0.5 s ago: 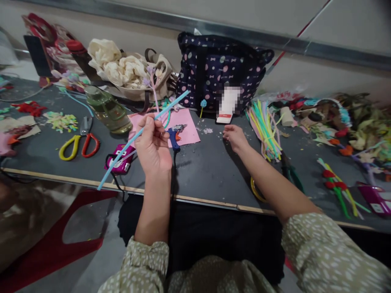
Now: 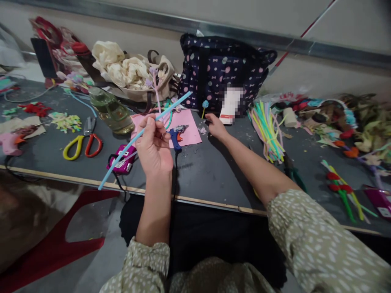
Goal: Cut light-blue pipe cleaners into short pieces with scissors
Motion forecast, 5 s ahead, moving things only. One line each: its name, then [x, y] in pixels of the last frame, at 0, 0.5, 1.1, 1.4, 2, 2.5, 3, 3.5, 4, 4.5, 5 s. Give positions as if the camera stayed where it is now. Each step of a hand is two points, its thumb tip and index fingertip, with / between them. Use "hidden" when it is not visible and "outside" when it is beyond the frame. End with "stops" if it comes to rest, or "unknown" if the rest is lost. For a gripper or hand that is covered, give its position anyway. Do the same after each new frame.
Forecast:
light-blue pipe cleaner: [141, 133] [145, 134] [149, 132] [143, 129] [189, 126] [211, 134] [212, 138] [213, 139] [213, 140] [215, 141] [219, 143]
scissors with red and yellow handles: [271, 179] [271, 179] [271, 179] [271, 179] [271, 179] [274, 167] [272, 167] [283, 166] [295, 170] [293, 162] [297, 160]
left hand: [152, 114]/[155, 119] [157, 117]/[157, 117] [161, 115]/[162, 116] [162, 107]/[160, 110] [211, 114]/[208, 114] [225, 130]/[222, 132] [226, 130]/[227, 135] [230, 135]/[230, 136] [232, 135]/[231, 137] [236, 139]/[236, 141] [241, 143]/[239, 146]
right hand: [206, 128]/[202, 119] [206, 137]/[202, 133] [173, 147]/[177, 137] [165, 141]/[169, 132] [213, 155]/[211, 152] [265, 183]/[264, 173] [261, 180]/[266, 166] [275, 176]/[265, 177] [277, 191]/[269, 173] [269, 170]/[259, 172] [265, 166]/[258, 171]

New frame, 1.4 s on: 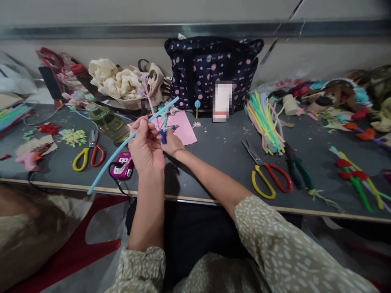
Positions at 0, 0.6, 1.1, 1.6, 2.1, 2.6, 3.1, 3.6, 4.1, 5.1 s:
light-blue pipe cleaner: [130, 138] [178, 128] [203, 133] [204, 137] [205, 138] [205, 139] [208, 140] [212, 141] [211, 141] [206, 141]
scissors with red and yellow handles: [259, 165] [259, 165] [261, 164] [259, 164] [266, 165] [277, 168] [267, 162] [263, 161] [263, 160] [257, 159]
left hand: [144, 116]/[145, 119] [198, 114]/[195, 115] [216, 128]/[214, 130] [216, 128]/[219, 133] [222, 132]/[223, 133] [223, 132]/[223, 134] [228, 135]/[229, 138] [233, 139]/[233, 141] [231, 138]/[231, 141] [230, 139]/[228, 142]
right hand: [162, 145]/[165, 136] [207, 154]/[205, 151] [264, 177]/[264, 167] [261, 174]/[265, 160] [271, 169]/[263, 171] [273, 184]/[265, 167] [262, 164]/[255, 166] [259, 160]/[254, 165] [256, 159]/[257, 168] [247, 158]/[257, 177]

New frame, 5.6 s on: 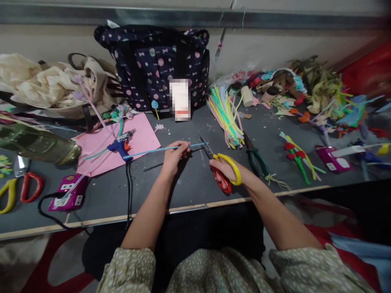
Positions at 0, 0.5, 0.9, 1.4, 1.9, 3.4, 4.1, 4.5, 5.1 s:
left hand: [190, 143]/[190, 145] [188, 142]/[188, 145] [183, 140]/[183, 141] [182, 140]/[182, 141] [187, 140]/[187, 141] [176, 136]/[179, 143] stops
right hand: [207, 161]/[218, 176] [205, 164]/[211, 175] [213, 173]/[207, 161] [210, 173]/[209, 164] [211, 173]/[206, 160] [206, 158]/[212, 173] [204, 161]/[211, 171] [205, 161]/[205, 166] [208, 167]/[205, 160]

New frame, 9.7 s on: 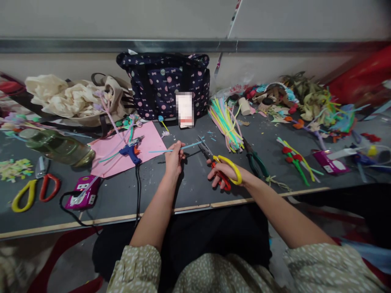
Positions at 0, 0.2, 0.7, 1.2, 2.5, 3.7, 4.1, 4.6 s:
scissors with red and yellow handles: [216, 160] [216, 160] [215, 160] [215, 160] [212, 166] stops
left hand: [181, 139]/[184, 145] [182, 140]/[184, 146] [183, 139]/[185, 146] [183, 140]/[185, 146] [167, 137]/[173, 143] stops
right hand: [211, 170]/[207, 163] [211, 171]/[207, 163] [212, 171]/[207, 163] [211, 170]/[207, 164] [214, 175]/[214, 166] [210, 138]/[202, 136] [214, 150]/[208, 149] [220, 175]/[217, 161]

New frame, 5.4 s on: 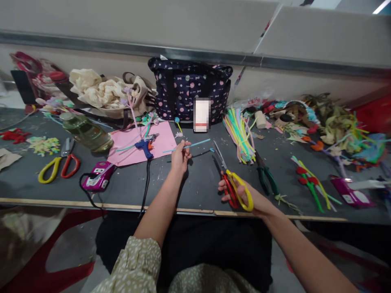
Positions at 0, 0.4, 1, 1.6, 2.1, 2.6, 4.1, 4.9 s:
scissors with red and yellow handles: [227, 173] [225, 169] [223, 165] [222, 165] [222, 165] [221, 165] [226, 168] [223, 169]
left hand: [184, 138]/[189, 144] [186, 139]/[190, 145] [191, 141]/[195, 147] [192, 141]/[195, 148] [192, 141]/[195, 148] [192, 143]/[196, 148] [183, 140]/[186, 145] [188, 140]/[192, 146]
right hand: [237, 186]/[223, 174] [230, 169]/[219, 174] [224, 164]/[218, 171] [222, 164]/[220, 175] [222, 164]/[219, 175] [220, 163]/[219, 174] [222, 180]/[218, 168] [219, 165]/[216, 172]

